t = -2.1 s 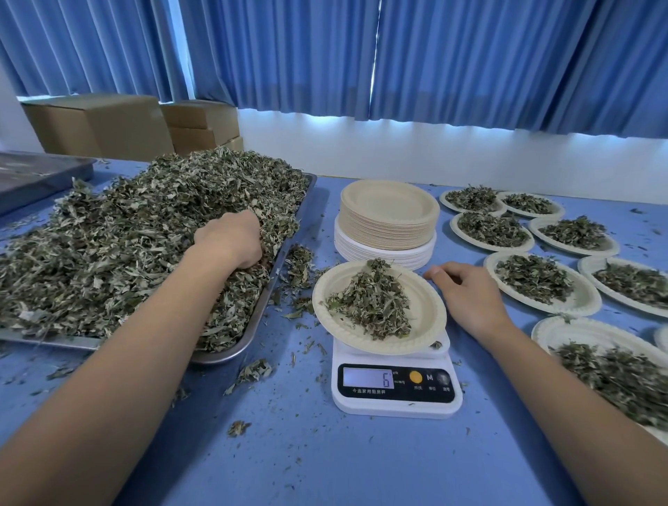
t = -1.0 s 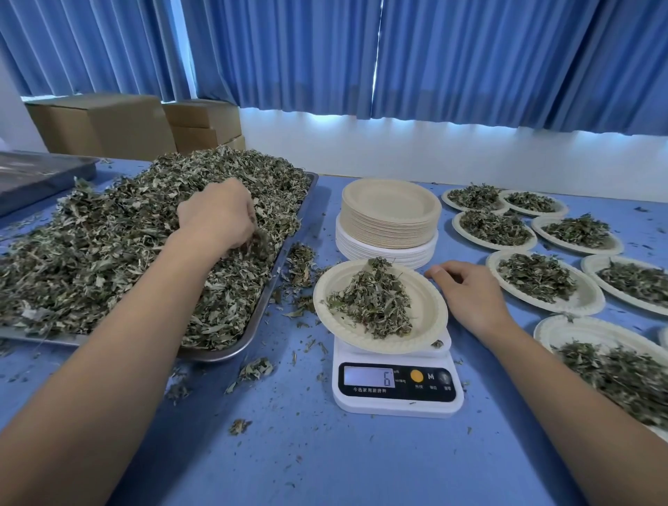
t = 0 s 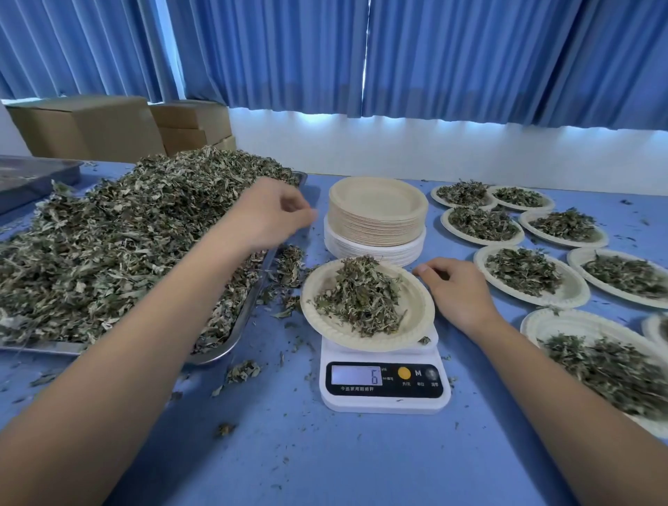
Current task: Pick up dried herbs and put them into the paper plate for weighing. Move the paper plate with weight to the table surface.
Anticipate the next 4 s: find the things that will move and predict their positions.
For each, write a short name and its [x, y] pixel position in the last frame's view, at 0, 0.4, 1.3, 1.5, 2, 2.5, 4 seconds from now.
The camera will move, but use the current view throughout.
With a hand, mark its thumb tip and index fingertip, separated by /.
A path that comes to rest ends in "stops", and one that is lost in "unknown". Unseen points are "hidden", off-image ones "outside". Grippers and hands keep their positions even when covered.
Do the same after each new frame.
beige paper plate: [367, 305] [367, 305] [367, 305] [369, 311] [469, 288] [562, 217] [507, 193]
left hand: [320, 215]/[313, 221] [236, 259]/[235, 265] [317, 246]/[299, 267] [333, 278]/[317, 285] [424, 255]/[412, 262] [513, 202]/[509, 200] [455, 157]/[455, 153]
right hand: [422, 265]/[415, 280] [420, 266]/[413, 278] [430, 248]/[423, 268] [411, 286]/[410, 289] [530, 273]/[528, 276] [617, 223]/[625, 229] [544, 166]/[541, 172]

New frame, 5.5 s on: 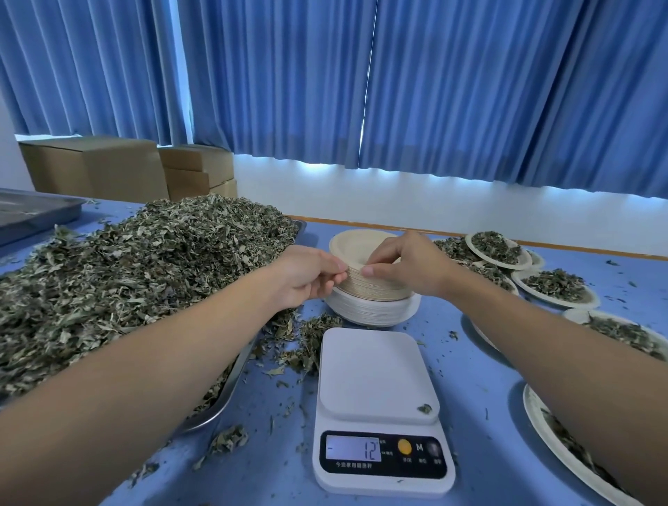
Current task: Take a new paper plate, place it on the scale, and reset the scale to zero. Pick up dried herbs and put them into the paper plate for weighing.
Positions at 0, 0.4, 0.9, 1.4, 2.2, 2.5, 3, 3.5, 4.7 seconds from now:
beige paper plate: [367, 249] [369, 251] [368, 245] [370, 265] [380, 363] stops
left hand: [341, 271]/[345, 272] [343, 272]/[345, 271] [348, 262]/[346, 266] [317, 257]/[327, 264] [275, 266]/[274, 276] [236, 301]/[214, 287] [231, 302]/[235, 287] [247, 303]/[256, 287] [244, 256]/[243, 244]
right hand: [364, 271]/[364, 270] [363, 269]/[363, 268] [364, 258]/[365, 261] [413, 239]/[411, 234] [440, 308]/[432, 323] [447, 306]/[436, 316] [442, 311]/[430, 320] [442, 310]/[429, 319] [437, 320]/[427, 324]

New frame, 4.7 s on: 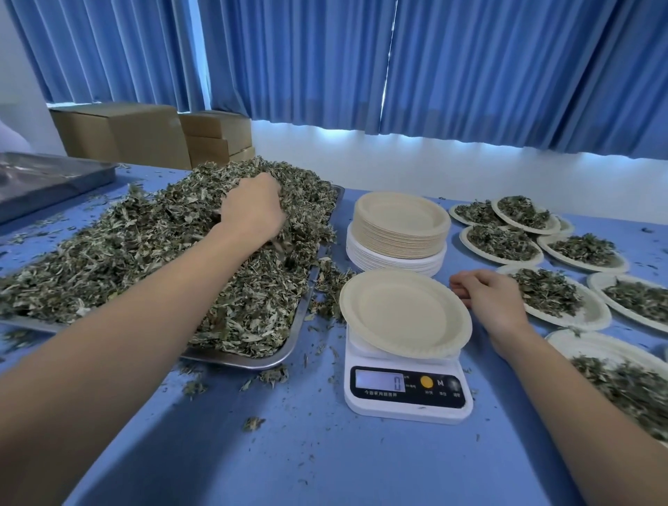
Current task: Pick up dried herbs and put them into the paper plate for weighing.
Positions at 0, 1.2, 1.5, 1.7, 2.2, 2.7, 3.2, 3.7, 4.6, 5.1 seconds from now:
handful of dried herbs: [280, 238] [407, 313] [407, 313] [407, 313] [407, 313] [407, 313] hidden hidden hidden hidden
pinch of dried herbs: hidden hidden hidden hidden [288, 238] [390, 261] [394, 295] hidden hidden hidden
left hand: [275, 213]/[274, 201] [299, 266]/[296, 254] [298, 265]/[294, 266] [305, 267]/[298, 259] [298, 233]/[299, 225] [397, 260]/[401, 245] [299, 258]/[301, 254] [280, 261]/[286, 266] [296, 244]/[300, 237] [292, 263]/[299, 255]

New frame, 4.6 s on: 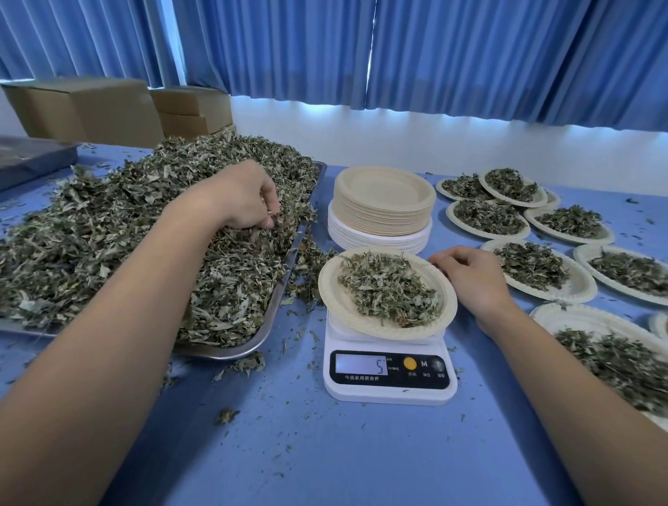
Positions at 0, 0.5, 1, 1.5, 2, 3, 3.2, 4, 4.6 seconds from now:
pinch of dried herbs: hidden hidden [271, 220] [378, 235] [377, 270] hidden hidden hidden hidden
pinch of dried herbs: hidden hidden hidden hidden hidden hidden hidden [372, 220] [384, 261]
left hand: [272, 224]/[276, 216] [269, 244]/[275, 235] [263, 208]/[273, 207] [378, 237]/[379, 225] [292, 213]/[284, 218] [259, 243]/[263, 246] [256, 225]/[258, 222] [375, 216]/[374, 209] [299, 190]/[316, 202]

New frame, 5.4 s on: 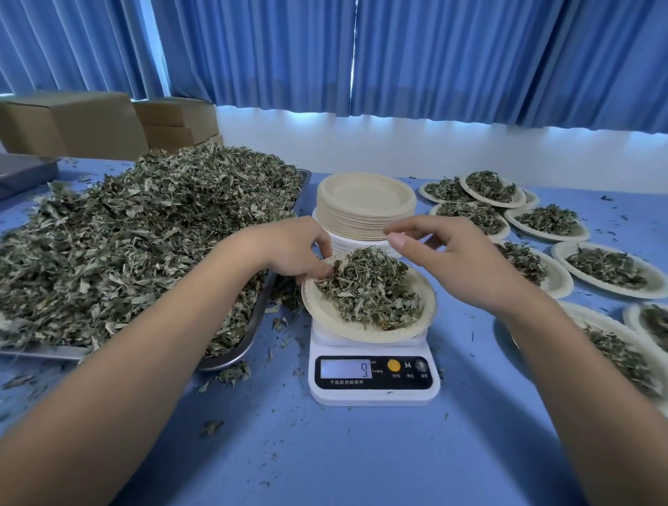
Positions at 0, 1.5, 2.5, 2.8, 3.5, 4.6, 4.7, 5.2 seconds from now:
beige paper plate: [368, 297] [368, 297] [368, 297] [368, 297] [368, 297] [385, 292] [402, 275] [571, 252]
pinch of dried herbs: hidden hidden [339, 270] [337, 230] hidden hidden hidden hidden
left hand: [332, 268]/[329, 263] [205, 129]/[223, 151] [301, 211]/[307, 220] [256, 166]/[270, 166] [319, 230]/[318, 239] [340, 261]/[338, 259] [349, 248]/[349, 247] [511, 225]/[511, 225]
right hand: [393, 235]/[385, 234] [312, 191]/[305, 198] [347, 269]/[345, 266] [333, 218]/[332, 219] [369, 210]/[362, 213] [426, 258]/[428, 264] [443, 239]/[443, 246] [640, 251]/[635, 260]

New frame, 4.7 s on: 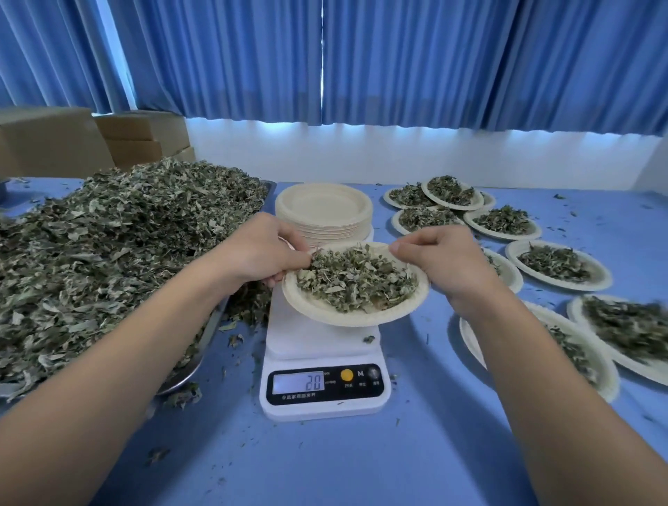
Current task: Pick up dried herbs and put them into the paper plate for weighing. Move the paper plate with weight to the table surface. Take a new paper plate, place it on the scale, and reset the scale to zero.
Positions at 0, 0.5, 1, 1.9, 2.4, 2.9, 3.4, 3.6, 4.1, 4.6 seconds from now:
beige paper plate: [355, 284] [515, 251] [490, 214] [485, 223] stops
left hand: [303, 260]/[303, 259] [459, 229]/[459, 229] [452, 207]/[448, 209] [400, 168]/[400, 177] [284, 223]/[284, 230] [296, 233]/[297, 236] [300, 228]/[295, 233] [301, 230]/[296, 234] [303, 227]/[295, 232] [305, 216]/[310, 216]
right hand: [392, 247]/[393, 253] [573, 247]/[569, 256] [528, 209]/[526, 214] [420, 179]/[415, 184] [304, 228]/[310, 231] [311, 224]/[312, 222] [310, 224]/[311, 221] [310, 224]/[310, 221] [310, 224]/[310, 221] [312, 210]/[310, 210]

